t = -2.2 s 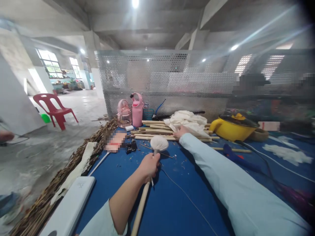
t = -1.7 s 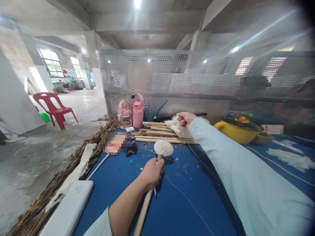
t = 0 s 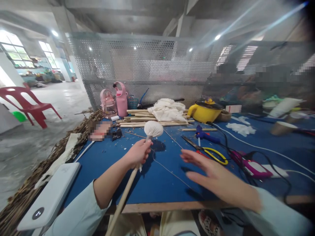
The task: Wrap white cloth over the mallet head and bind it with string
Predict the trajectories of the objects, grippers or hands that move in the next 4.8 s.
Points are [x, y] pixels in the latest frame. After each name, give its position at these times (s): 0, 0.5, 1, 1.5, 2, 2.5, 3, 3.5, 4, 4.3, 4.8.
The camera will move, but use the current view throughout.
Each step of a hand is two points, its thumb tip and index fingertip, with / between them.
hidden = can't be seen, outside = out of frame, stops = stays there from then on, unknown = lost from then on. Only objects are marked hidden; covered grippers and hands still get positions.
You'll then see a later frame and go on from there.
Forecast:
wooden mallet with white cloth head: [135, 172] [135, 170] [135, 175] [134, 178] [140, 175] [142, 173] [144, 174] [139, 173] [142, 172] stops
thin grey string: [173, 174] [170, 172] [171, 175] [172, 178] [169, 177] [175, 177] [176, 179] [179, 175] [180, 172] [181, 173] [181, 175]
left hand: [152, 139]/[152, 145] [150, 138]/[150, 144] [155, 147]/[154, 151] [152, 148]/[151, 145] [157, 151]/[154, 144] [149, 135]/[158, 141] [158, 141]/[157, 154] [153, 140]/[154, 148] [155, 140]/[156, 149] stops
right hand: [188, 173]/[180, 151] [152, 152]/[148, 145] unknown

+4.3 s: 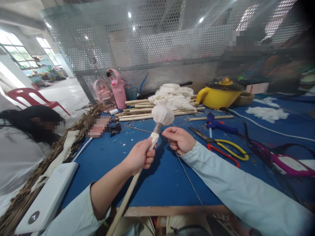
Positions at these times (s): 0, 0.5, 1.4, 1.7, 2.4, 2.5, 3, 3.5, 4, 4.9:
wooden mallet with white cloth head: [137, 176] [139, 177] [142, 168] [140, 172] [138, 175] [138, 175] [140, 173] [141, 175] [139, 180] [141, 175]
thin grey string: [187, 176] [186, 177] [185, 183] [184, 183] [185, 181] [185, 181] [183, 181] [181, 180] [184, 180] [186, 180]
left hand: [154, 136]/[155, 147] [155, 139]/[157, 148] [166, 133]/[160, 133] [161, 140]/[159, 142] [155, 139]/[153, 147] [156, 138]/[154, 145] [158, 139]/[160, 147] [156, 139]/[154, 134] [157, 142]/[156, 148] [157, 141]/[160, 151]
right hand: [163, 132]/[165, 134] [160, 134]/[161, 134] [155, 142]/[159, 141] [154, 141]/[158, 142] [156, 138]/[161, 143] [156, 138]/[162, 142] [161, 140]/[156, 137] [154, 145]/[158, 144] [155, 137]/[158, 142] [161, 140]/[158, 140]

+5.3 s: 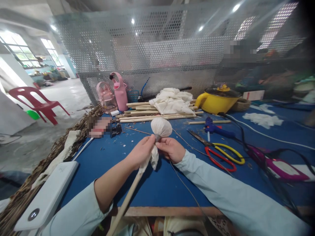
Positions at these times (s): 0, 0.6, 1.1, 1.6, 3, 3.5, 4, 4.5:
wooden mallet with white cloth head: [140, 174] [136, 179] [137, 178] [136, 178] [145, 168] [145, 175] [142, 174] [137, 178]
left hand: [155, 134]/[158, 140] [158, 149]/[159, 145] [159, 149]/[159, 145] [157, 147]/[156, 152] [141, 126]/[146, 131] [161, 155]/[153, 138] [158, 149]/[157, 153] [157, 141]/[155, 150]
right hand: [154, 144]/[155, 146] [156, 141]/[156, 144] [154, 142]/[156, 147] [155, 140]/[156, 144] [158, 139]/[161, 143] [153, 143]/[155, 146] [155, 140]/[157, 144] [159, 137]/[162, 143]

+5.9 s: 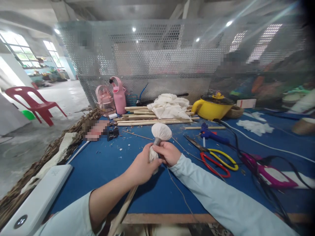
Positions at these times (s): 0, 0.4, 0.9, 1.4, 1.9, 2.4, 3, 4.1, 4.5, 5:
wooden mallet with white cloth head: [135, 187] [135, 186] [141, 176] [136, 178] [141, 165] [141, 169] [142, 169] [134, 179] stops
thin grey string: [179, 189] [177, 187] [177, 183] [176, 181] [171, 172] [176, 175] [178, 185] [178, 183] [178, 186] [179, 187]
left hand: [161, 159]/[157, 145] [155, 159]/[156, 153] [150, 139]/[160, 146] [159, 145]/[157, 153] [153, 146]/[152, 159] [152, 141]/[153, 155] [149, 132]/[151, 137] [154, 142]/[151, 152] [155, 146]/[154, 156] [156, 145]/[151, 139]
right hand: [151, 146]/[152, 149] [150, 146]/[154, 151] [153, 146]/[155, 149] [151, 144]/[154, 149] [153, 140]/[155, 145] [159, 137]/[163, 143] [153, 144]/[157, 150] [156, 141]/[162, 147] [158, 146]/[154, 143] [149, 148]/[153, 151]

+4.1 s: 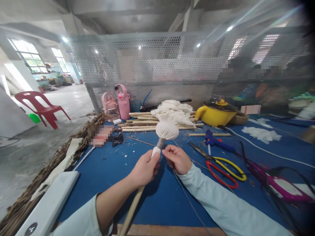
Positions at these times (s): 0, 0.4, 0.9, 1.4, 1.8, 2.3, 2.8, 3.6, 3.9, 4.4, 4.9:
wooden mallet with white cloth head: [141, 189] [141, 189] [141, 187] [146, 192] [144, 194] [141, 186] [140, 187] [143, 182] [140, 192] [138, 188] [138, 187]
thin grey string: [186, 194] [186, 197] [187, 199] [187, 200] [188, 201] [189, 199] [191, 197] [191, 201] [191, 203] [190, 198] [190, 195]
left hand: [160, 151]/[157, 161] [161, 155]/[161, 166] [162, 154]/[156, 147] [163, 169]/[164, 159] [165, 161]/[161, 166] [153, 147]/[154, 158] [155, 148]/[157, 158] [150, 141]/[151, 139] [169, 163]/[163, 149] [158, 157]/[156, 161] [162, 153]/[157, 160]
right hand: [162, 150]/[167, 156] [164, 155]/[160, 151] [154, 157]/[158, 159] [156, 157]/[157, 162] [157, 155]/[158, 158] [160, 151]/[162, 156] [163, 149]/[165, 154] [157, 154]/[157, 157] [155, 156]/[157, 160] [157, 153]/[159, 158] [161, 151]/[165, 156]

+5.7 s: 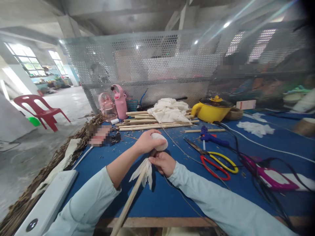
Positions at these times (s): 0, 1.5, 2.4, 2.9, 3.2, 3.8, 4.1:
wooden mallet with white cloth head: [141, 177] [142, 178] [134, 182] [132, 178] [131, 179] [138, 176] [138, 175]
thin grey string: [180, 193] [180, 193] [185, 189] [184, 186] [184, 185] [180, 150] [183, 152]
left hand: [165, 141]/[161, 135] [155, 130]/[160, 133] [159, 152]/[157, 157] [148, 145]/[150, 154] [149, 146]/[149, 155] [145, 144]/[150, 151] [160, 145]/[158, 149]
right hand: [148, 157]/[154, 162] [148, 159]/[153, 161] [155, 144]/[162, 149] [155, 146]/[158, 153] [155, 146]/[161, 153] [155, 149]/[156, 151] [151, 151]/[153, 153]

